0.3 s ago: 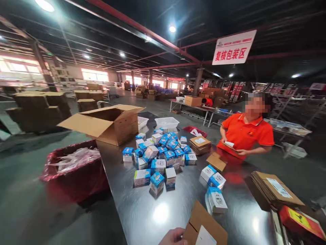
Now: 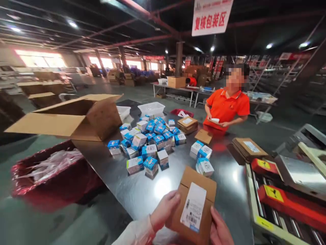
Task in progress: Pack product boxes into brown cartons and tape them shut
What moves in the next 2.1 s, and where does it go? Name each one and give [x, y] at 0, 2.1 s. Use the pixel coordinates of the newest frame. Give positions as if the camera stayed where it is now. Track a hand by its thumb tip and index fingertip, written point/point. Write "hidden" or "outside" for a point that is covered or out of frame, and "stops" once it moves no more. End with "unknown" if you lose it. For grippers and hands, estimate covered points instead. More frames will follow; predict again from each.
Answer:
brown carton with shipping label: [193, 206] [196, 180]
left hand: [183, 196]/[186, 196] [170, 173]/[178, 178]
right hand: [210, 207]/[202, 203] [213, 198]/[215, 194]

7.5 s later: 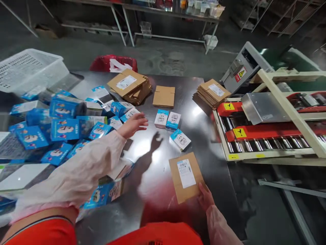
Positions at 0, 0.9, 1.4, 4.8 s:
brown carton with shipping label: [186, 176] [193, 193] [191, 191] [173, 167]
left hand: [147, 119]/[145, 114] [184, 213]/[176, 187] [181, 212]/[174, 185] [136, 101]/[133, 97]
right hand: [198, 183]/[198, 181] [213, 205]/[208, 192] [212, 204]/[206, 186] [186, 171]/[186, 171]

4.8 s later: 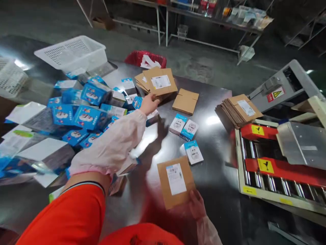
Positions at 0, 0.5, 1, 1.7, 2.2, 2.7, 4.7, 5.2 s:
brown carton with shipping label: [176, 181] [177, 196] [183, 227] [180, 236] outside outside hidden hidden
blue and white product box: [193, 152] [193, 152] [193, 152] [193, 152] [193, 152] [193, 152] [191, 150] [179, 171]
left hand: [158, 103]/[157, 98] [157, 175]/[156, 168] [171, 186]/[173, 178] [187, 211]/[182, 184] unknown
right hand: [191, 191]/[189, 190] [195, 211]/[195, 197] [208, 243]/[204, 221] outside/[189, 233] outside outside unknown

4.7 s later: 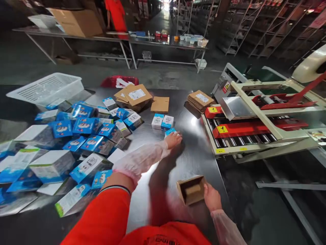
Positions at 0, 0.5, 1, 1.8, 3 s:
blue and white product box: [172, 135] [169, 155] [190, 166] [187, 187] hidden
left hand: [176, 147]/[181, 145] [161, 162]/[171, 151] [175, 172]/[178, 157] [176, 199]/[170, 192] [181, 195]/[181, 171]

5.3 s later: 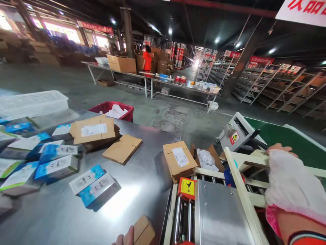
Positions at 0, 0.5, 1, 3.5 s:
black crank handle: hidden [267, 148] [276, 108] hidden

